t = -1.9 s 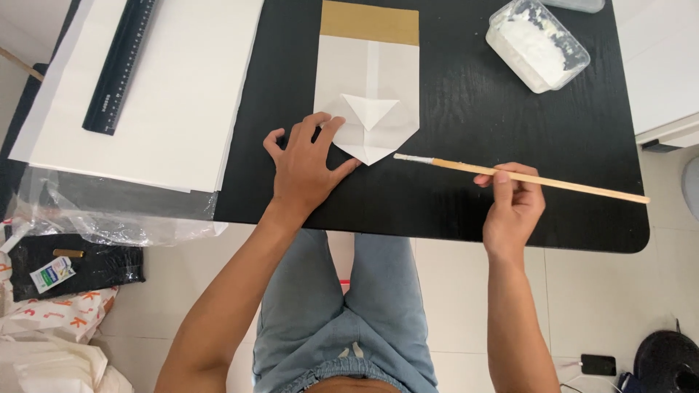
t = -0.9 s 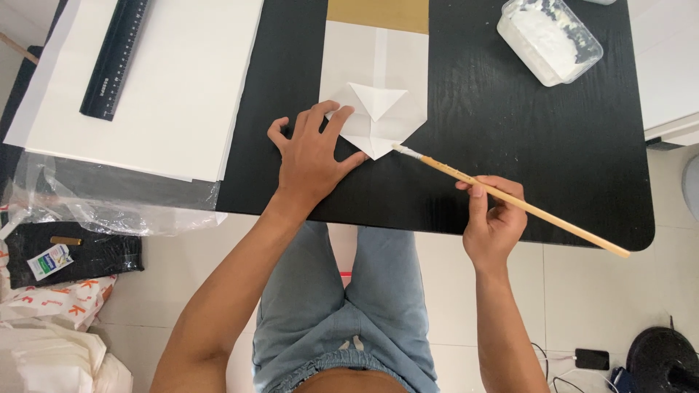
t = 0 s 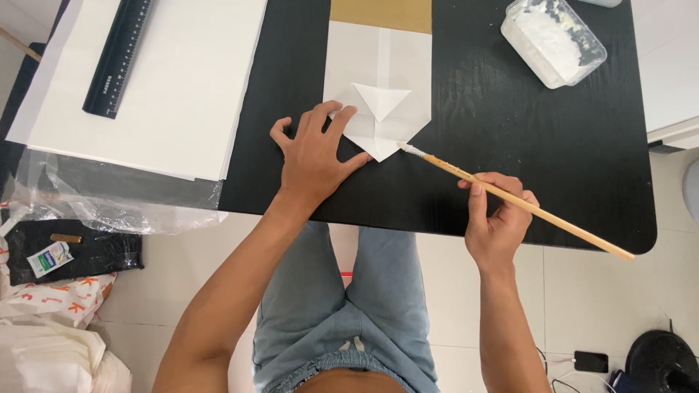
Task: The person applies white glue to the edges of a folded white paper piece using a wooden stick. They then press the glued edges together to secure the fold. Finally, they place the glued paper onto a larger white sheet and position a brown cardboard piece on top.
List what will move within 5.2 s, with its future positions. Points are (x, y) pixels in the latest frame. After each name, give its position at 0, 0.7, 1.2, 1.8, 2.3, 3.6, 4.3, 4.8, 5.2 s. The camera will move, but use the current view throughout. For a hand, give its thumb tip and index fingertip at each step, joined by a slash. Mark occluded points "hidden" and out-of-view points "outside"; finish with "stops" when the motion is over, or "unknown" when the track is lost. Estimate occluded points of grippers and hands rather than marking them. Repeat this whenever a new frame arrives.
long wooden glue brush: (517, 201) (506, 208) (502, 214) (536, 186) (551, 175) (546, 178) (543, 174) outside outside
left hand: (368, 155)/(352, 112) (367, 158)/(352, 111) (368, 158)/(351, 112) (363, 155)/(351, 110) (355, 149)/(349, 115) (364, 148)/(354, 118) stops
right hand: (478, 178)/(476, 175) (470, 185)/(472, 184) (462, 194)/(462, 191) (528, 170)/(521, 166) (545, 164)/(538, 157) (526, 165)/(528, 155) (523, 163)/(516, 157) (680, 13)/(672, 20) (625, 3)/(613, 8)

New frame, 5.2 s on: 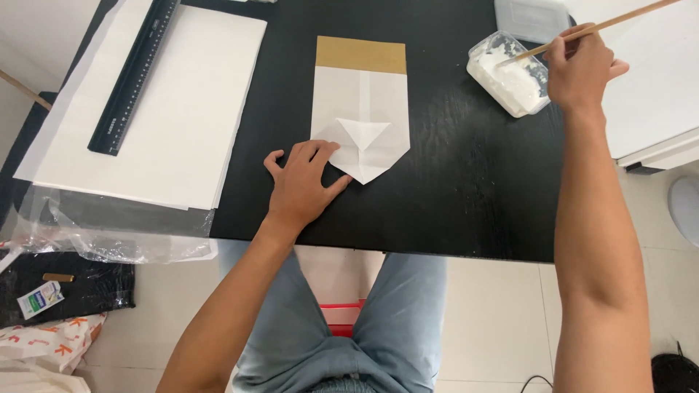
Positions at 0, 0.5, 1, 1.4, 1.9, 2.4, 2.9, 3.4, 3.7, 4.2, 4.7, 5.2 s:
long wooden glue brush: (587, 31) (594, 39) (589, 44) (580, 49) (584, 53) (525, 165) (488, 194) (483, 197) (483, 195) (487, 212) (485, 218) (491, 217)
right hand: (565, 45)/(556, 48) (582, 38)/(579, 41) (581, 43)/(578, 46) (563, 51)/(561, 54) (592, 53)/(591, 51) (505, 162)/(504, 158) (472, 187)/(467, 187) (463, 190)/(459, 189) (463, 189)/(457, 189) (456, 199)/(455, 199) (451, 203)/(451, 200) (455, 198)/(454, 195)

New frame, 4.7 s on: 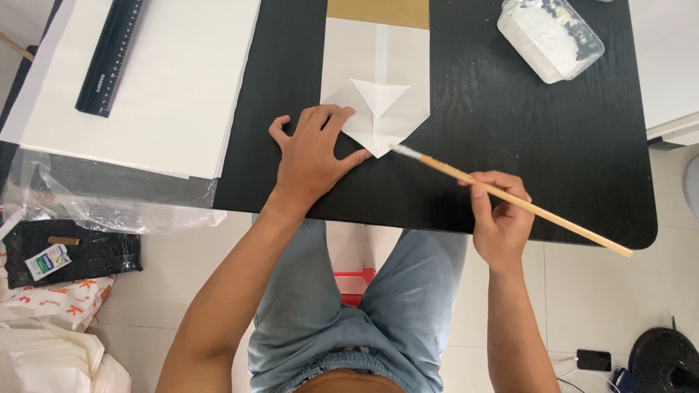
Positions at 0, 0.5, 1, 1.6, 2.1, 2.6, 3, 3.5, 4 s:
long wooden glue brush: (511, 199) (517, 197) (513, 200) (516, 199) (517, 196) (549, 179) (529, 171) (534, 169) (553, 140)
right hand: (473, 180)/(473, 177) (478, 175)/(478, 171) (471, 182)/(470, 178) (473, 179)/(471, 176) (476, 175)/(474, 172) (513, 161)/(510, 157) (500, 161)/(499, 157) (506, 158)/(503, 153) (482, 135)/(485, 133)

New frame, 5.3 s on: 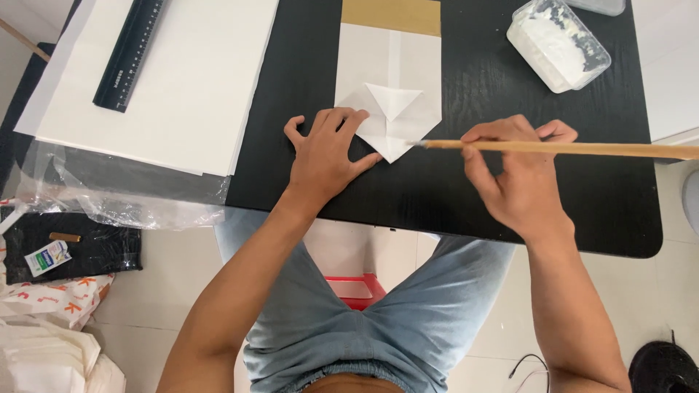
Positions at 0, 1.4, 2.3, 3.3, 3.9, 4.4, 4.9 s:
long wooden glue brush: (557, 147) (539, 137) (511, 98) (500, 100) (523, 90) (524, 93) (539, 116)
right hand: (464, 146)/(462, 143) (465, 140)/(467, 142) (441, 113)/(436, 108) (431, 122)/(425, 119) (443, 119)/(436, 119) (442, 119)/(437, 119) (457, 122)/(449, 122)

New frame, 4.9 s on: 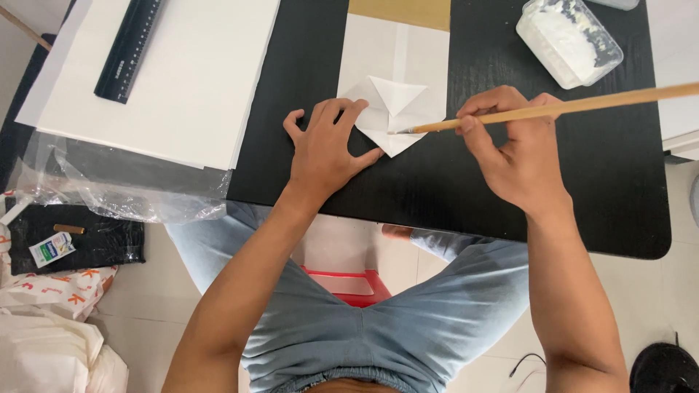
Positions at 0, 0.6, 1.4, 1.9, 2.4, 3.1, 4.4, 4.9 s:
long wooden glue brush: (548, 110) (514, 166) (527, 188) (544, 177) (540, 180) (530, 176) (520, 141) (592, 173)
right hand: (463, 116)/(455, 117) (454, 138)/(456, 150) (437, 160)/(436, 169) (464, 148)/(468, 156) (455, 154)/(451, 163) (446, 153)/(443, 162) (445, 134)/(438, 133) (509, 132)/(508, 136)

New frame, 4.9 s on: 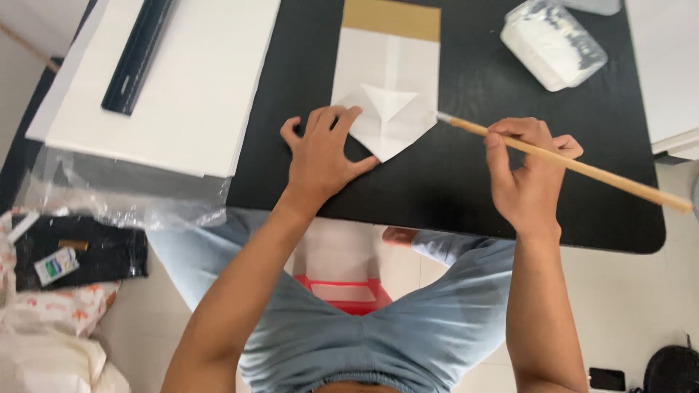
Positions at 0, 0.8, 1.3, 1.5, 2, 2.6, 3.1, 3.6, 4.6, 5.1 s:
long wooden glue brush: (564, 160) (618, 94) (608, 92) (612, 91) (604, 90) stops
left hand: (375, 159)/(357, 114) (380, 147)/(361, 87) (392, 145)/(379, 83) (390, 137)/(380, 82) (389, 132)/(379, 86) (391, 135)/(377, 87) (392, 133)/(378, 86) (391, 135)/(378, 85) (424, 191)/(410, 138) (427, 197)/(413, 135)
right hand: (493, 132)/(492, 136) (591, 79)/(597, 74) (589, 84)/(602, 75) (583, 93)/(588, 83) (563, 128)/(556, 125) (404, 107)/(401, 100) (398, 101)/(395, 97) (396, 103)/(395, 101) (393, 105)/(401, 80) (393, 105)/(401, 80)

